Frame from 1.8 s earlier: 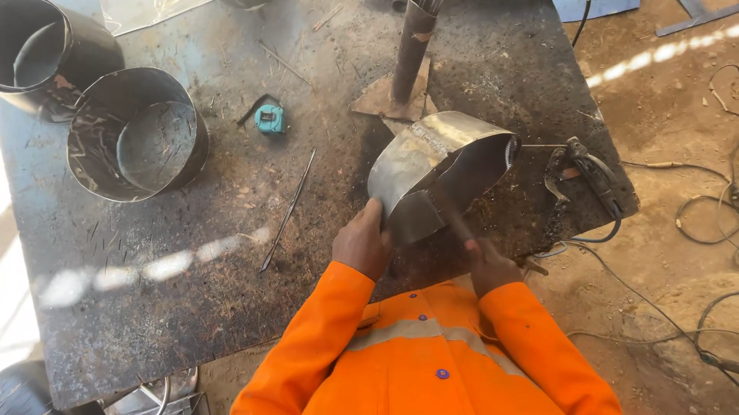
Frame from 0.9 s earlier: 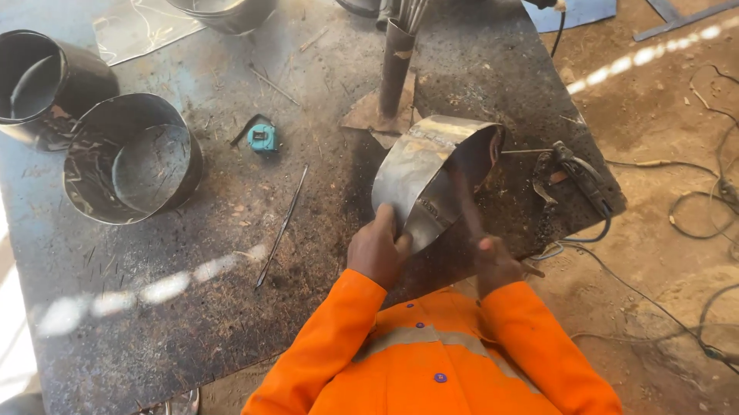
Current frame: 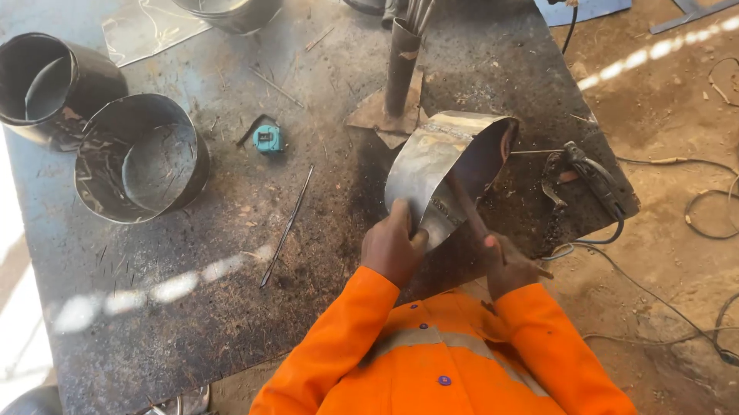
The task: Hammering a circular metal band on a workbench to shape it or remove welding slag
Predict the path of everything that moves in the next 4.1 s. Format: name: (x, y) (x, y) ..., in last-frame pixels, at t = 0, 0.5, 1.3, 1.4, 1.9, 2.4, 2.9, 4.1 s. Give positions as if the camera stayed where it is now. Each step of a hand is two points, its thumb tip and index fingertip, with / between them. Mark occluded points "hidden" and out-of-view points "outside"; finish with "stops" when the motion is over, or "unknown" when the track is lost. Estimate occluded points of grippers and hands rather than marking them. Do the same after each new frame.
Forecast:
metal-handled hammer: (471, 213) (462, 222) (481, 212) (492, 206) (496, 209) (510, 224) (496, 220) (484, 248)
left hand: (421, 232)/(407, 227) (421, 230)/(407, 222) (420, 232)/(407, 226) (421, 232)/(408, 227) (412, 238)/(398, 232) (408, 243)/(394, 237) stops
right hand: (487, 237)/(485, 237) (485, 246)/(482, 241) (503, 241)/(497, 237) (504, 246)/(497, 237) (507, 250)/(504, 243) (512, 258)/(502, 259) (506, 263)/(497, 257) (502, 271)/(501, 293)

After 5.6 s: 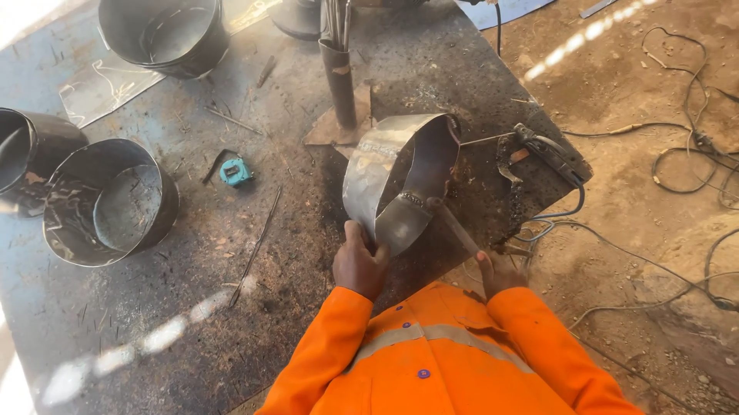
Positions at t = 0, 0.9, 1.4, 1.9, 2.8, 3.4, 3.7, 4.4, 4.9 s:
circular welded metal band: (402, 182) (406, 181) (409, 179) (404, 179) (376, 201) (380, 219) (374, 217) (354, 181) (355, 180)
metal-handled hammer: (460, 232) (461, 226) (471, 225) (459, 209) (482, 251) (488, 228) (519, 184) (496, 209) (576, 190)
left hand: (376, 243)/(363, 240) (383, 242)/(371, 240) (378, 240)/(368, 237) (374, 240)/(366, 238) (323, 226)/(312, 228) (351, 269)/(343, 274) (336, 265)/(332, 265) (402, 253)/(386, 254) (362, 220)/(359, 240)
right hand: (477, 250)/(481, 271) (482, 245)/(489, 264) (490, 243)/(489, 268) (480, 228)/(477, 240) (504, 278)/(493, 295) (507, 259)/(493, 282) (528, 225)/(506, 241) (511, 234)/(493, 254) (564, 225)/(544, 246)

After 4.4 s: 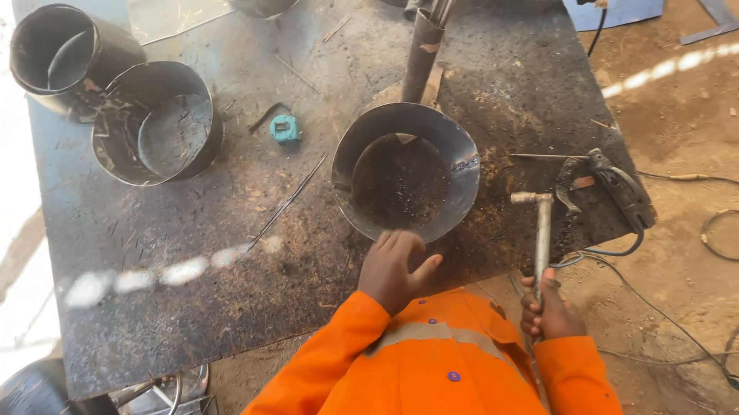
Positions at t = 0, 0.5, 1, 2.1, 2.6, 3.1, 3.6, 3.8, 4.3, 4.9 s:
circular welded metal band: (405, 174) (410, 175) (408, 206) (376, 211) (424, 188) (490, 230) (492, 214) (467, 207) (416, 208) (372, 209)
metal-handled hammer: (543, 239) (642, 244) outside (534, 209) (543, 209) (586, 245) (567, 283) (550, 279) (550, 239) (489, 206)
left hand: (436, 260)/(419, 257) (407, 219)/(397, 237) (363, 237)/(345, 263) (295, 223)/(309, 255) (321, 188)/(339, 224) (471, 307)/(447, 281) (492, 306)/(482, 279) (486, 282)/(473, 282) (328, 188)/(336, 228) (277, 202)/(290, 234)
right hand: (552, 269)/(526, 283) (617, 278)/(587, 292) (701, 261)/(625, 253) (552, 249)/(526, 269) (557, 254)/(537, 279) (588, 274)/(560, 292) (560, 314)/(540, 333) (546, 313)/(528, 332) (567, 290)/(542, 307) (519, 259)/(502, 289)

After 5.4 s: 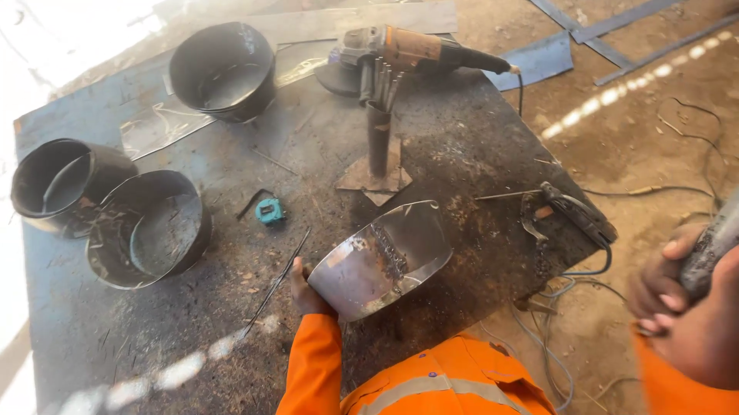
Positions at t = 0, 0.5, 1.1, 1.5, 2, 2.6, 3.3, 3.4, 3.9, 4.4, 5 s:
circular welded metal band: (380, 261) (358, 246) (377, 261) (379, 261) (375, 259) (372, 249) (381, 245) (397, 249) (419, 278) (421, 274) (411, 248)
metal-handled hammer: (716, 242) (520, 256) (553, 314) (521, 231) (507, 260) (713, 269) (503, 271) (519, 274) (546, 288) (555, 325) (561, 325)
left hand: (294, 258)/(305, 284) (281, 262)/(298, 263) (288, 259)/(299, 274) (282, 257)/(300, 281) (279, 259)/(298, 280) (279, 259)/(298, 280) (291, 250)/(306, 274) (311, 246)/(322, 278) (398, 303)/(384, 324) (411, 347)/(404, 339) (402, 320)/(406, 317)
right hand: (733, 262)/(663, 258) (543, 297)/(525, 325) (560, 334)/(526, 316) (568, 277)/(547, 305) (539, 328)/(509, 331) (695, 280)/(666, 283) (523, 302)/(514, 335) (533, 303)/(522, 335) (552, 319)/(536, 342) (564, 360)/(550, 388) (570, 357)/(559, 389)

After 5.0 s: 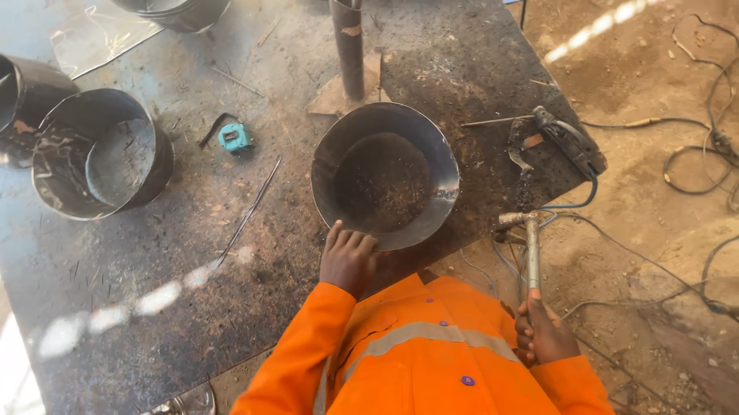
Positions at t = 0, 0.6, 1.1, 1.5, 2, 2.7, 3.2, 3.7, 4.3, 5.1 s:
circular welded metal band: (385, 176) (349, 180) (351, 208) (331, 201) (329, 201) (342, 186) (353, 181) (355, 195) (328, 193) (267, 216)
metal-handled hammer: (532, 256) (510, 231) (597, 192) (452, 211) (625, 150) (454, 209) (505, 194) (609, 169) (569, 170) (562, 99)
left hand: (373, 251)/(376, 247) (266, 190)/(287, 211) (290, 232)/(305, 245) (277, 239)/(294, 244) (277, 235)/(289, 244) (299, 238)/(321, 240) (272, 213)/(315, 224) (291, 219)/(304, 234) (250, 232)/(276, 228) (245, 264)/(257, 260)
right hand: (536, 286)/(522, 314) (513, 260)/(505, 289) (606, 233)/(570, 251) (469, 240)/(468, 269) (617, 194)/(576, 209) (470, 231)/(460, 259) (521, 221)/(511, 249) (574, 200)/(547, 205) (583, 206)/(558, 234) (559, 136)/(527, 160)

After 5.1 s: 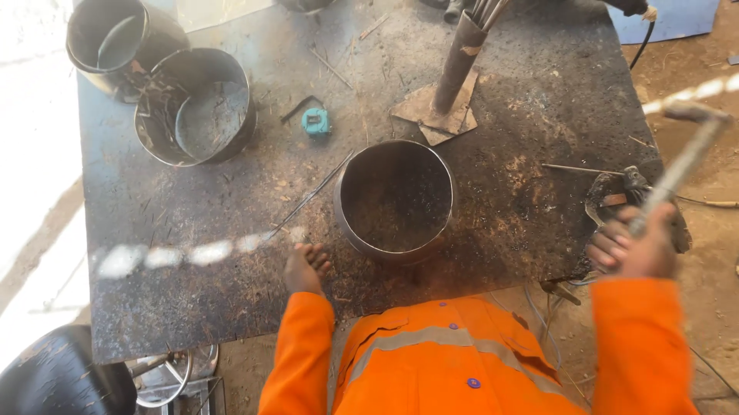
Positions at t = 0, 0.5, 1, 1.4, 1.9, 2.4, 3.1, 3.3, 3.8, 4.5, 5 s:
metal-handled hammer: (678, 168) (527, 214) (462, 186) (558, 196) (525, 235) (564, 246) (634, 275) (508, 240) (690, 270) (581, 256) (599, 296)
left hand: (301, 246)/(311, 245) (233, 255)/(239, 250) (243, 221)/(242, 216) (221, 236)/(226, 223) (260, 196)/(267, 186) (271, 242)/(274, 247) (331, 100)/(339, 95) (421, 111)/(410, 97) (239, 179)/(252, 173) (299, 213)/(302, 212) (369, 147)/(356, 141)
right hand: (663, 205)/(619, 221) (547, 232)/(530, 256) (485, 209)/(471, 236) (544, 223)/(522, 238) (536, 258)/(522, 285) (582, 275)/(557, 298) (613, 293)/(578, 301) (524, 272)/(499, 302) (684, 300)/(649, 312) (584, 282)/(563, 302) (606, 319)/(578, 336)

